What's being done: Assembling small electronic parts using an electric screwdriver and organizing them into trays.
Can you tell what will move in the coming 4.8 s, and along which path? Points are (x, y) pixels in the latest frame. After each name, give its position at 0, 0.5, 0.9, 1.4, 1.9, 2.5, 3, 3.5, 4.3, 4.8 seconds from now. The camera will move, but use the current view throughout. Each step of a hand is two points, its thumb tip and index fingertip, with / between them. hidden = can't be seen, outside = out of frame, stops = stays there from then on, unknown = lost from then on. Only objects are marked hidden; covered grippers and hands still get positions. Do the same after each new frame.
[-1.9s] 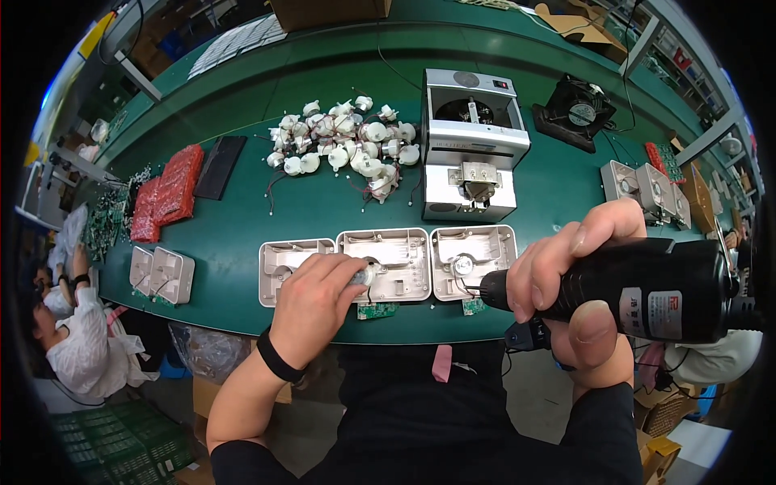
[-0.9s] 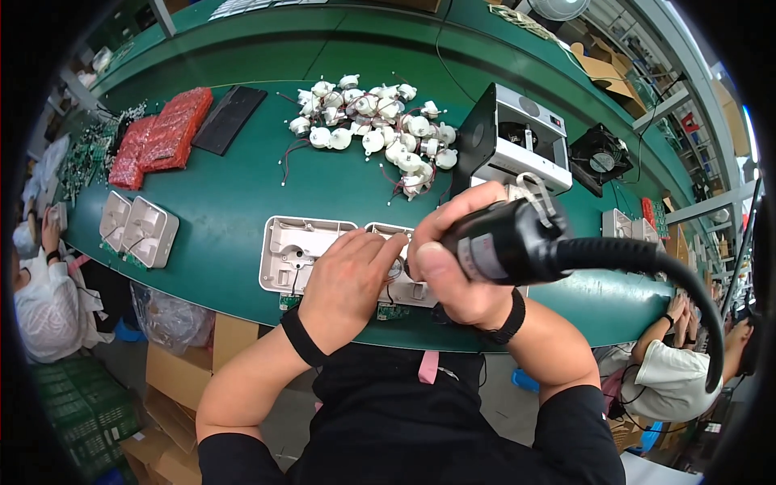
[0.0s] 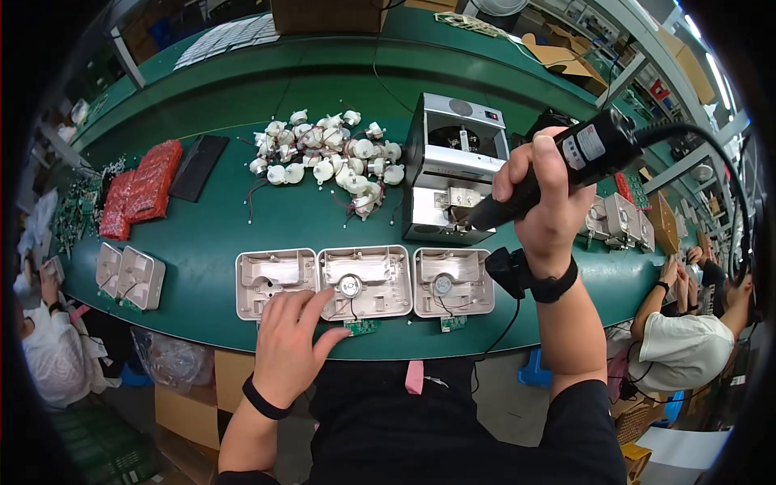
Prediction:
black electric screwdriver: (558, 170) (548, 181) (427, 267) (417, 252) (597, 195) (576, 204) (546, 252) (497, 316) (561, 335) (459, 272)
small white wired motor: hidden hidden hidden hidden hidden hidden (220, 168) (214, 244) (291, 295) (289, 284)
left hand: (342, 331)/(328, 297) (350, 335)/(345, 318) (358, 338)/(364, 318) (358, 337)/(362, 316) (267, 267)/(259, 241) (279, 195)/(287, 167) (214, 167)/(224, 160) (208, 246)/(219, 232) (291, 308)/(289, 290) (292, 293)/(293, 266)
right hand: (543, 144)/(536, 137) (537, 145)/(529, 136) (362, 297)/(396, 227) (342, 280)/(367, 232) (594, 162)/(583, 143) (574, 175)/(566, 158) unknown

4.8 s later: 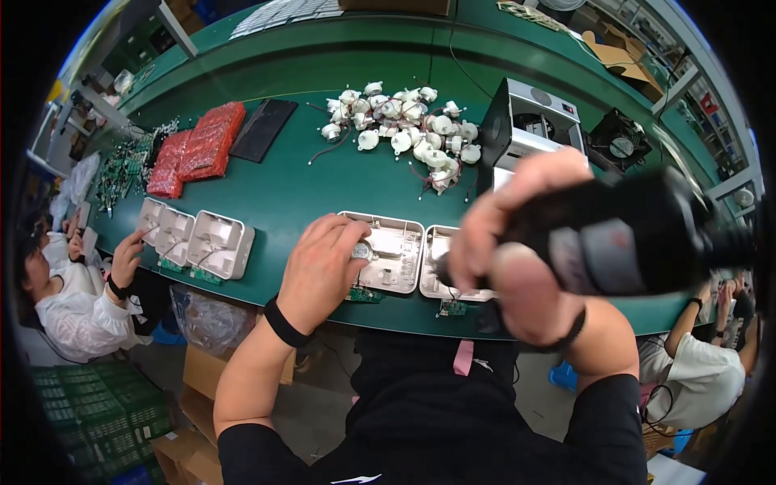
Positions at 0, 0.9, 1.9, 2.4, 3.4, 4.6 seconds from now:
black electric screwdriver: (582, 240) (377, 174) (641, 199) (518, 208) (522, 179) (541, 228)
white plastic housing tray: (540, 271) (540, 271) (540, 271) (540, 271) (540, 271) (642, 295)
small white wired motor: (360, 251) hidden (443, 274) stops
left hand: (361, 261)/(368, 233) (362, 261)/(362, 221) (446, 294)/(448, 240) (441, 297)/(425, 235) (440, 299)/(422, 235) (529, 310)/(530, 284)
right hand: (497, 263)/(522, 183) (325, 197)/(341, 173) (619, 177)/(612, 158) (439, 240)/(461, 189) (437, 207)/(463, 172) (616, 295)/(615, 297)

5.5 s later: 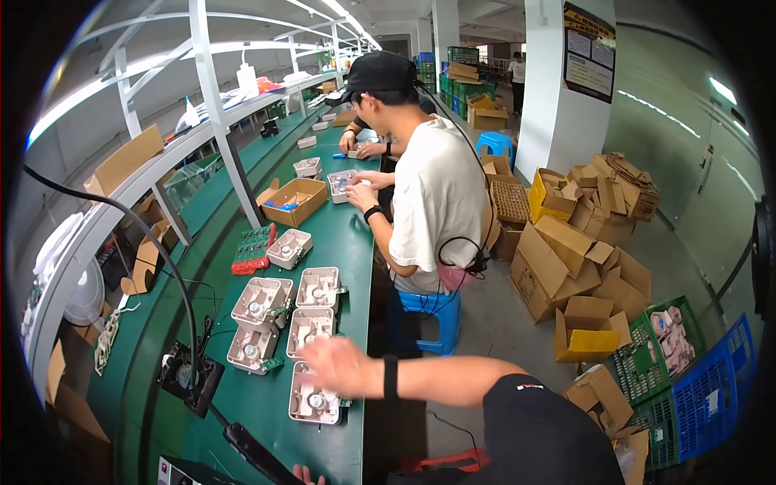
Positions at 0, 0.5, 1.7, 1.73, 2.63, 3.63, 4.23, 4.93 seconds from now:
black electric screwdriver: (261, 458) outside (318, 484) (314, 477) outside (295, 484) (289, 477) (284, 480)
white plastic housing tray: (315, 392) (312, 380) (306, 285) stops
left hand: outside/(300, 472) outside outside outside unknown
right hand: (302, 379)/(306, 356) (317, 413)/(315, 405) (297, 471)/(290, 474) (294, 465)/(288, 467) outside (279, 482)/(270, 473) (276, 477)/(265, 456) (271, 482)/(260, 457)

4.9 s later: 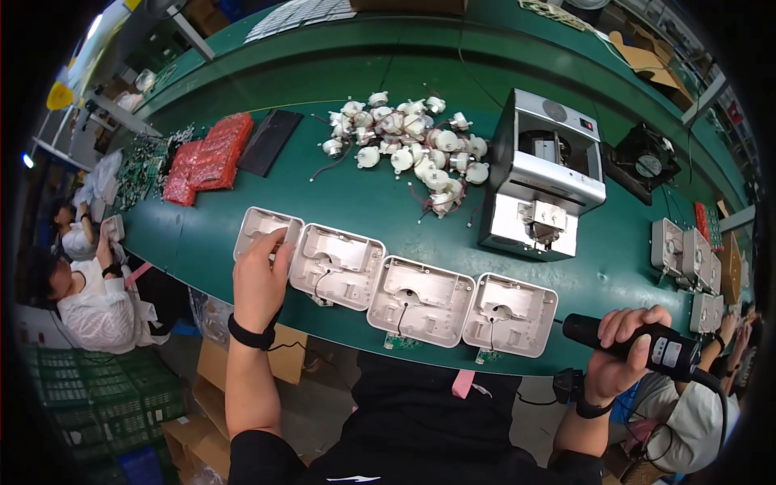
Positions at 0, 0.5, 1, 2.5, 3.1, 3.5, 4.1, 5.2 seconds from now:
black electric screwdriver: (630, 343) (648, 338) (642, 364) (651, 308) (660, 305) (655, 301) (661, 301) (663, 321)
white plastic housing tray: (510, 315) (544, 320) (537, 307) stops
white plastic housing tray: (421, 301) (449, 317) (457, 290) stops
white plastic housing tray: (337, 267) (360, 276) stops
white plastic housing tray: (267, 239) (297, 243) stops
small white wired motor: hidden hidden hidden hidden (292, 111) (301, 166) (477, 378) (512, 330)
left hand: (287, 246)/(283, 233) (311, 263)/(304, 240) (389, 332)/(404, 312) (301, 149)/(299, 139) (266, 117)/(286, 103) (289, 175)/(309, 149) (475, 404)/(495, 372) (507, 352)/(515, 329)
right hand: (645, 340)/(651, 312) (649, 334)/(660, 308) (648, 360)/(656, 334) (631, 288)/(641, 283) (667, 284)/(669, 275) (656, 282)/(659, 277) (659, 279)/(662, 271) (658, 304)/(664, 290)

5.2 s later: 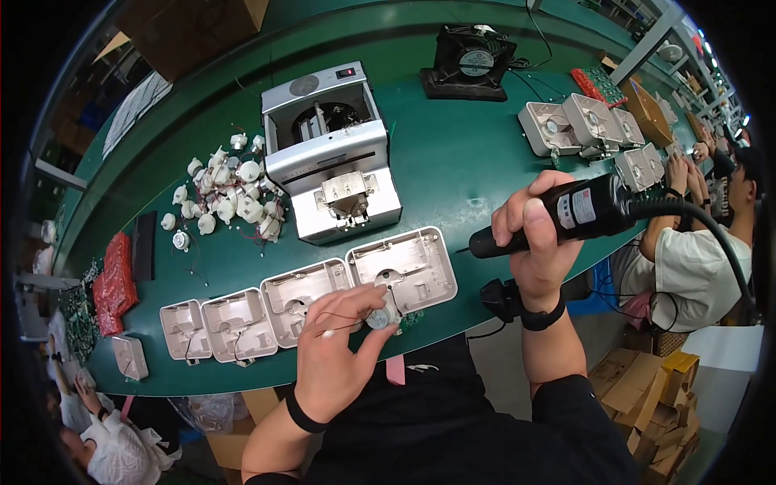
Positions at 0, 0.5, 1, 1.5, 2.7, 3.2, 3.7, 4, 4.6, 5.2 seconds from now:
black electric screwdriver: (552, 218) (556, 258) (568, 237) (365, 79) (456, 261) (446, 233) (398, 107) (445, 247) (421, 266) (424, 220)
small white wired motor: (381, 313) (389, 287) (389, 281) stops
left hand: (391, 334)/(383, 311) (397, 301)/(383, 280) (387, 327)/(387, 291) (376, 322)/(394, 290) unknown
right hand: (530, 204)/(536, 182) (521, 259)/(538, 223) (545, 223)/(552, 183) (289, 102)/(310, 107) (374, 272)/(399, 235) (385, 245)/(410, 207) (323, 114)/(337, 82) (371, 245)/(392, 189) (345, 289)/(369, 238) (352, 218)/(372, 157)

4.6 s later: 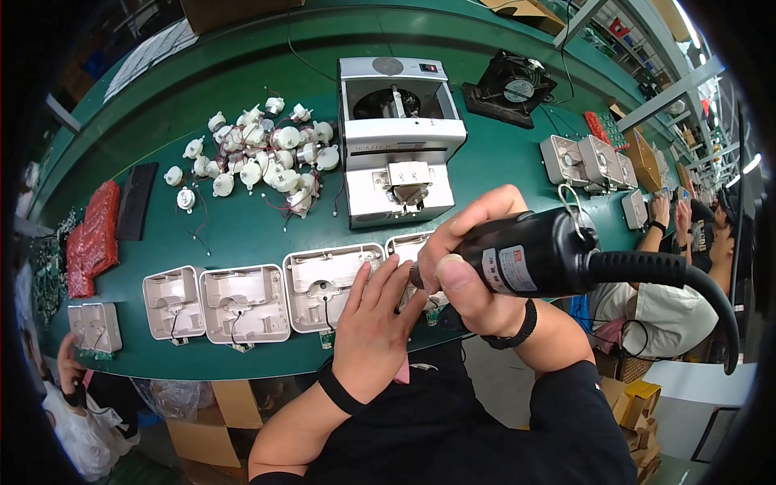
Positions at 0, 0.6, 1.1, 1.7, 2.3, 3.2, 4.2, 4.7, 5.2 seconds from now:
black electric screwdriver: (509, 255) (571, 211) (550, 170) (604, 284) (593, 296) (599, 311) (507, 352) (389, 278) (502, 265)
small white wired motor: hidden hidden hidden (212, 196) (172, 205) (189, 225) (327, 289) stops
left hand: (410, 315)/(421, 294) (409, 318)/(424, 283) (245, 273)/(237, 238) (225, 212)/(212, 202) (172, 208)/(187, 192) (193, 234)/(200, 209) (326, 303)/(321, 272) (328, 301)/(318, 268) (328, 304)/(319, 277)
right hand: (426, 269)/(459, 223) (520, 196)/(524, 153) (514, 140)/(511, 116) (588, 289)/(581, 230) (572, 312)/(565, 239) (596, 337)/(585, 259) (469, 397)/(480, 276) (308, 303)/(338, 243) (432, 261)/(456, 195)

